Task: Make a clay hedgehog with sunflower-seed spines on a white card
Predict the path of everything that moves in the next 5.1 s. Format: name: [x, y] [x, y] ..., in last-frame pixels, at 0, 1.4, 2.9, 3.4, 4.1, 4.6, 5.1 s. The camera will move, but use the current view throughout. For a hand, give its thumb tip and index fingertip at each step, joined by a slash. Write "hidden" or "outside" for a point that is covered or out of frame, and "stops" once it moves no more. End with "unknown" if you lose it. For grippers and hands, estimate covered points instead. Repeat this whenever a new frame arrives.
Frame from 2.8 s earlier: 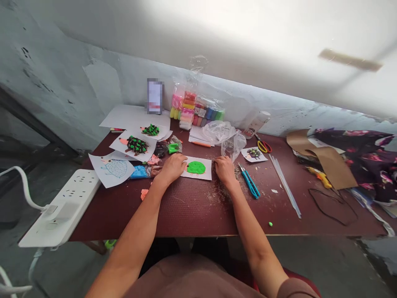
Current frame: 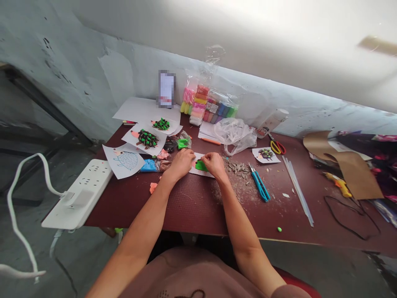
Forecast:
sunflower seed: hidden hidden [220, 158] [204, 161] [200, 161] stops
right hand: [203, 158]/[201, 160] [202, 158]/[200, 160] [219, 156]/[218, 157] [205, 162]/[203, 162] [203, 160]/[201, 162] stops

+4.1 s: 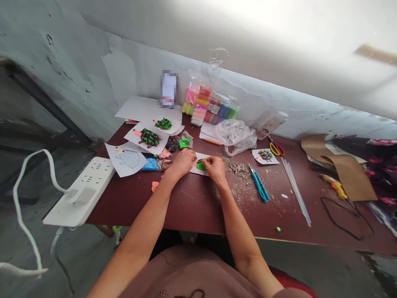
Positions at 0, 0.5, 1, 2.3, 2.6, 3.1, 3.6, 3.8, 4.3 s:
sunflower seed: hidden hidden hidden hidden hidden hidden hidden [234, 158] [204, 161]
right hand: [203, 160]/[202, 162] [203, 162]/[202, 164] [203, 162]/[202, 165] [203, 162]/[202, 165] [203, 161]/[203, 164] [235, 163]/[232, 163] [232, 162]/[231, 163] [234, 159]/[233, 159] [203, 162]/[202, 162]

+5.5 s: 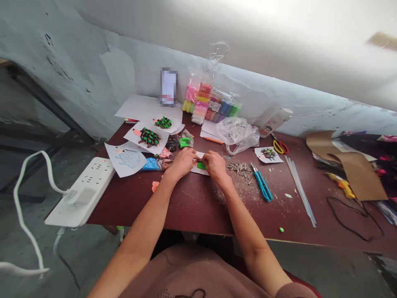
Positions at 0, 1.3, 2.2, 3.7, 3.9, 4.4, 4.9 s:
sunflower seed: hidden hidden hidden hidden [230, 162] [219, 157] [205, 162]
right hand: [204, 160]/[202, 164] [204, 158]/[202, 159] [205, 156]/[203, 159] [234, 162]/[232, 162] [232, 162]/[231, 163] [221, 159]/[217, 158] [206, 162]/[202, 163]

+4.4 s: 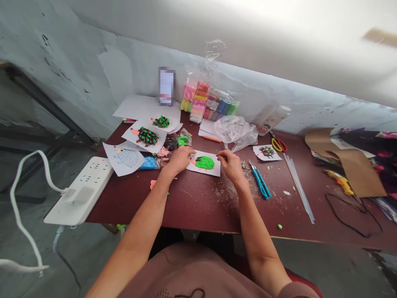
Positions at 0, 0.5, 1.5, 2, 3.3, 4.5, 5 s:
sunflower seed: [217, 156] [203, 160] [200, 160] stops
right hand: [219, 157]/[215, 157] [204, 160]/[201, 162] [201, 159]/[201, 164] [218, 158]/[215, 159] [202, 160]/[199, 161] [200, 161]/[198, 164] [222, 160]/[219, 161]

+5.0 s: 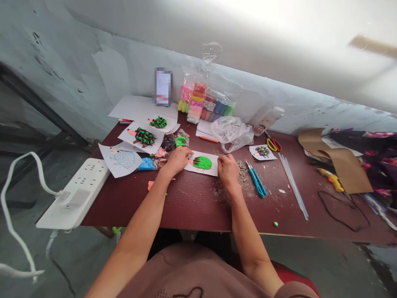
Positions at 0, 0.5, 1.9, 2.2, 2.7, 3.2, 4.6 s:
sunflower seed: hidden [225, 162] [201, 166] [201, 165] [199, 165] [198, 164] [196, 164]
right hand: [219, 160]/[216, 161] [227, 164]/[225, 164] [203, 166]/[200, 167] [201, 165]/[198, 167] [201, 165]/[198, 166] [199, 163]/[196, 166] [232, 163]/[229, 163]

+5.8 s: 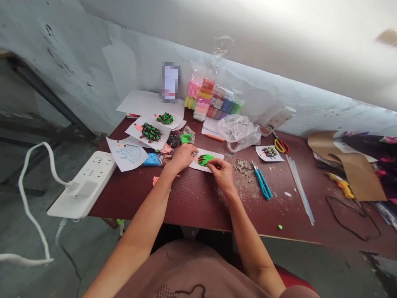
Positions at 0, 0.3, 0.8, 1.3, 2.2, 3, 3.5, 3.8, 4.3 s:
sunflower seed: hidden hidden hidden hidden hidden [236, 161] [238, 158] [213, 154] [208, 153]
right hand: [208, 164]/[207, 165] [206, 166]/[204, 166] [205, 164]/[202, 165] [205, 165]/[202, 165] [209, 163]/[207, 163] [238, 162]/[237, 162] [238, 158]/[236, 160] [215, 155]/[212, 155] [210, 153]/[206, 153]

